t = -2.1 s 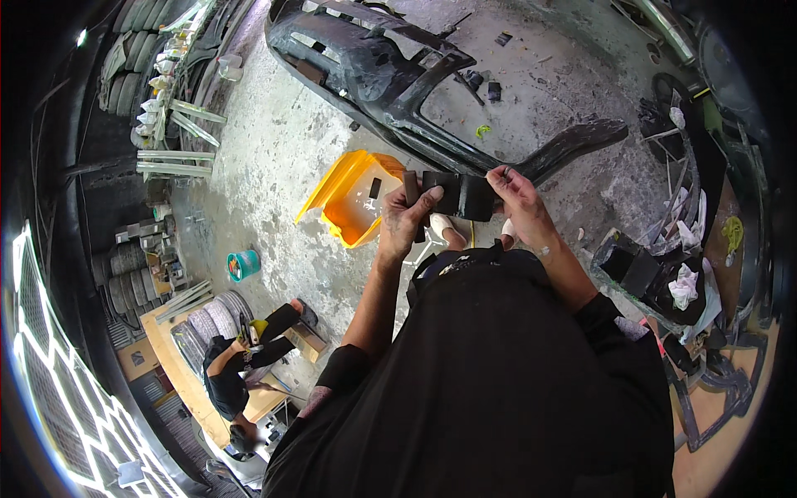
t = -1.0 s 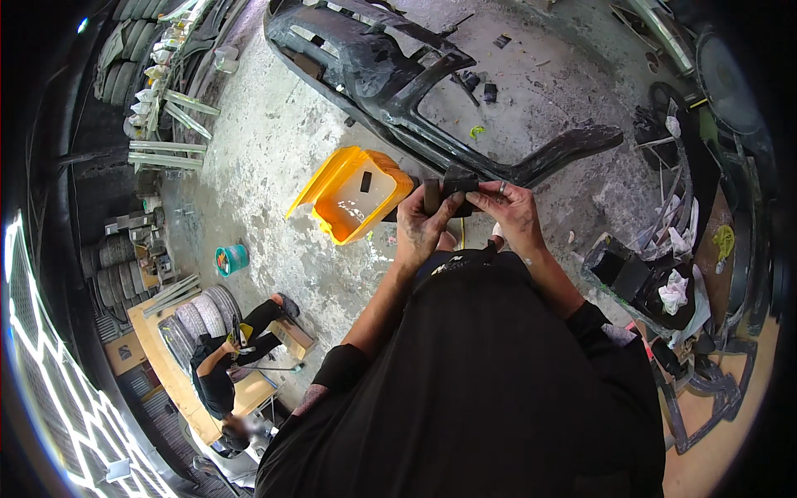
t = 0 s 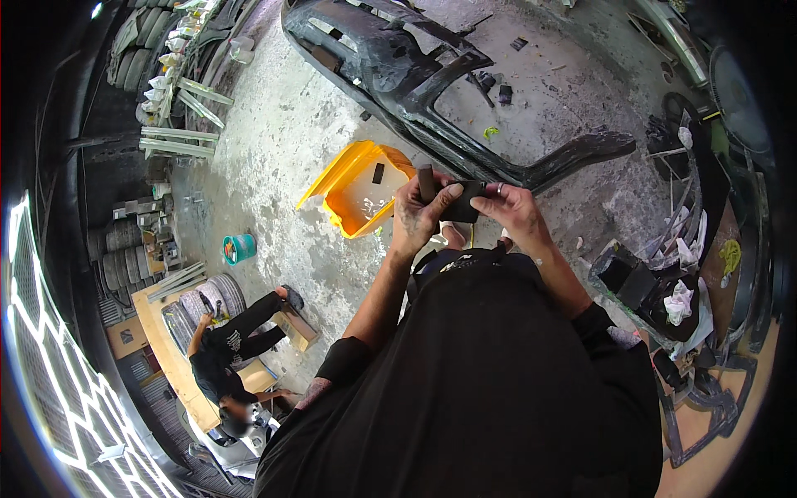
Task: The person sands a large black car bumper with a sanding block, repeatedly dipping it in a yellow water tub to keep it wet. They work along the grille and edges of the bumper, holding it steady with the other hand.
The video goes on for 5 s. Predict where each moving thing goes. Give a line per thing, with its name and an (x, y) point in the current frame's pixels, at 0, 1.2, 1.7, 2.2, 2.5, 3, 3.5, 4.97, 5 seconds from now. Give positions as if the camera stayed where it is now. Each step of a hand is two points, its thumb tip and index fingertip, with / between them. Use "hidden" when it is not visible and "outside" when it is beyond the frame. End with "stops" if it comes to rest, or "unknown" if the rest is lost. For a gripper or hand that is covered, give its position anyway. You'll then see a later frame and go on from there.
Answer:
brown sanding block: (427, 187) (456, 210) (464, 213) (444, 198) (446, 193) (453, 198) (451, 203) (379, 220) (374, 221)
black sandpaper sheet: (462, 202) (479, 216) (483, 218) (472, 213) (477, 212) (484, 208) (475, 200) (385, 205) (379, 204)
left hand: (458, 188)/(449, 186) (473, 213)/(464, 203) (480, 217)/(466, 210) (469, 204)/(460, 196) (471, 198)/(463, 195) (477, 207)/(461, 194) (471, 201)/(470, 192) (369, 204)/(384, 198) (366, 204)/(381, 199)
right hand: (480, 192)/(474, 191) (492, 211)/(490, 202) (490, 213)/(487, 190) (484, 201)/(482, 193) (488, 200)/(486, 191) (492, 197)/(491, 189) (487, 190)/(485, 178) (393, 190)/(390, 174) (386, 191)/(384, 176)

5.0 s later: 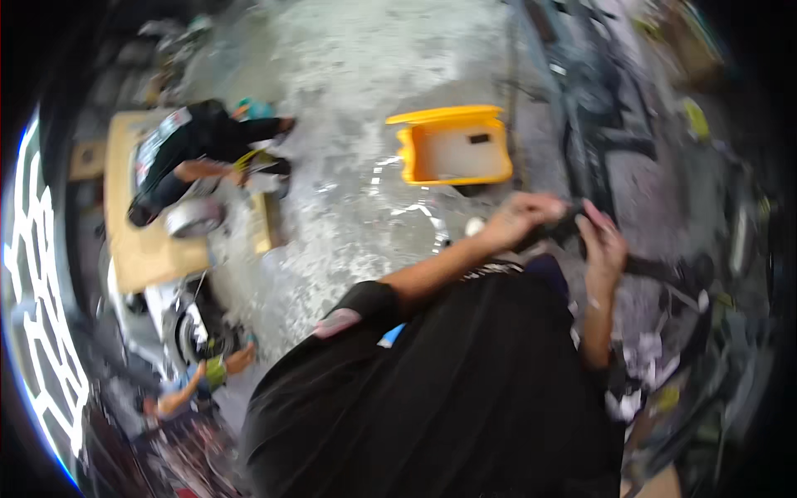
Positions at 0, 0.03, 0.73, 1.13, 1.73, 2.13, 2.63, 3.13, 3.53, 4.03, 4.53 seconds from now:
brown sanding block: (548, 230) (541, 227) (530, 209) (520, 211) (528, 201) (532, 221) (534, 231) (528, 238) (530, 229) (523, 236) (529, 218)
black sandpaper sheet: (565, 224) (560, 219) (551, 193) (544, 197) (553, 202) (550, 212) (547, 215) (543, 220) (547, 214) (536, 225) (542, 212)
left hand: (559, 214)/(567, 217) (553, 211)/(562, 215) (539, 178)/(550, 194) (530, 181)/(545, 197) (542, 206)/(549, 185) (543, 212)/(553, 199) (535, 195)/(555, 212) (529, 202)/(549, 218) (537, 196)/(550, 215) (529, 209)/(545, 227) (532, 209)/(543, 209)
right hand: (583, 220)/(586, 203) (578, 216)/(580, 199) (567, 189)/(570, 171) (561, 194)/(561, 177) (563, 203)/(562, 194) (562, 209)/(562, 203) (561, 213)/(565, 207) (551, 221)/(575, 188) (550, 225)/(570, 195) (550, 231)/(558, 212) (548, 226)/(555, 209)

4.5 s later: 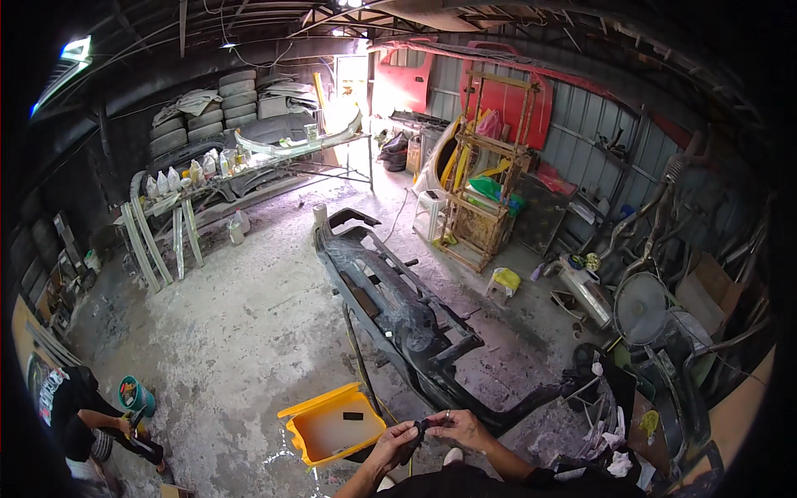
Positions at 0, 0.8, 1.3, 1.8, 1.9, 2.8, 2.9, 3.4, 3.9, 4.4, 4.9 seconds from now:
brown sanding block: (415, 437) (399, 433) (402, 427) (391, 431) (390, 433) (393, 439) (393, 439) (394, 438) (395, 440) (394, 442) (393, 418)
black sandpaper sheet: (421, 428) (406, 425) (411, 418) (399, 424) (398, 424) (399, 426) (400, 424) (399, 421) (400, 424) (398, 424) (402, 413)
left hand: (414, 430)/(421, 427) (404, 430)/(405, 420) (406, 423)/(410, 418) (401, 428)/(402, 425) (399, 429)/(400, 427) (397, 425)/(402, 429) (397, 422)/(402, 425) (391, 421)/(395, 421) (389, 422)/(395, 422) (385, 422)/(401, 418) (399, 423)/(398, 420)
right hand: (429, 433)/(428, 422) (411, 419)/(417, 414) (416, 415)/(418, 410) (407, 425)/(408, 417) (404, 422)/(404, 417) (407, 421)/(404, 411) (406, 418)/(404, 407) (407, 414)/(405, 398) (405, 415)/(399, 405) (402, 418)/(396, 411) (407, 423)/(404, 412)

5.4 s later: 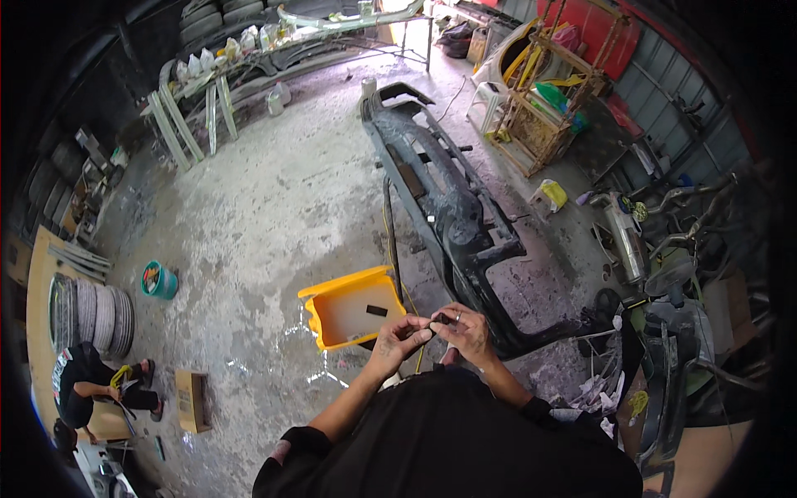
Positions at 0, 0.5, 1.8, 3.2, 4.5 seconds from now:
brown sanding block: (421, 327) (334, 354) (376, 355) (446, 291) (508, 351)
black sandpaper sheet: (440, 320) (337, 351) (378, 352) (449, 289) (504, 348)
left hand: (427, 334)/(430, 325) (346, 349)/(341, 353) (381, 358)/(374, 357) (450, 297)/(442, 287) (508, 345)/(501, 347)
right hand: (435, 328)/(436, 318) (477, 366)/(482, 365) (502, 254)/(504, 246) (489, 269)/(470, 241) (486, 266)/(467, 238)

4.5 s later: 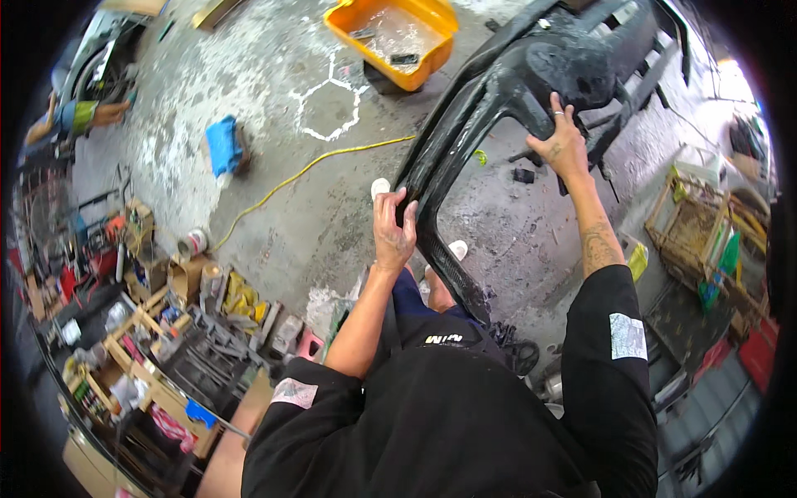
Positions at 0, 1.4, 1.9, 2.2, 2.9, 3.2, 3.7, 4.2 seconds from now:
brown sanding block: (402, 207) (425, 199) (412, 227) (424, 219) (430, 210) (435, 203) (433, 216) (427, 215)
black sandpaper sheet: (405, 199) (427, 194) (415, 218) (428, 213) (435, 205) (439, 198) (436, 209) (431, 209)
left hand: (413, 205)/(404, 192) (438, 197)/(427, 187) (415, 224)/(405, 213) (429, 223)/(422, 210) (439, 206)/(435, 198) (442, 204)/(436, 195) (439, 215)/(434, 208) (434, 216)/(428, 208)
right hand: (529, 137)/(556, 90) (536, 127)/(557, 85) (540, 124)/(563, 84) (538, 123)/(558, 85) (545, 125)/(564, 87) (554, 131)/(553, 95) (550, 127)/(569, 90) (541, 128)/(561, 89)

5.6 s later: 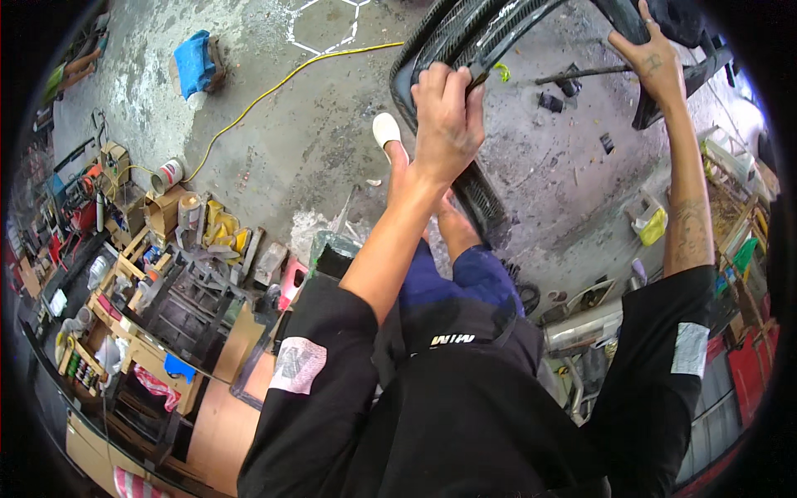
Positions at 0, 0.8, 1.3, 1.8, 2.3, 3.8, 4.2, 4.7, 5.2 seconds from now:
brown sanding block: (471, 85) (464, 97) (457, 111) (448, 120) (452, 108) (451, 129) (430, 122) (438, 132) (443, 123)
black sandpaper sheet: (477, 76) (471, 90) (463, 103) (455, 110) (459, 99) (458, 115) (436, 107) (446, 116) (449, 109)
left hand: (476, 90)/(468, 77) (469, 98)/(463, 86) (468, 107)/(463, 94) (457, 120)/(452, 105) (459, 110)/(453, 98) (460, 126)/(455, 118) (443, 118)/(422, 101) (451, 126)/(433, 110) (455, 116)/(442, 107)

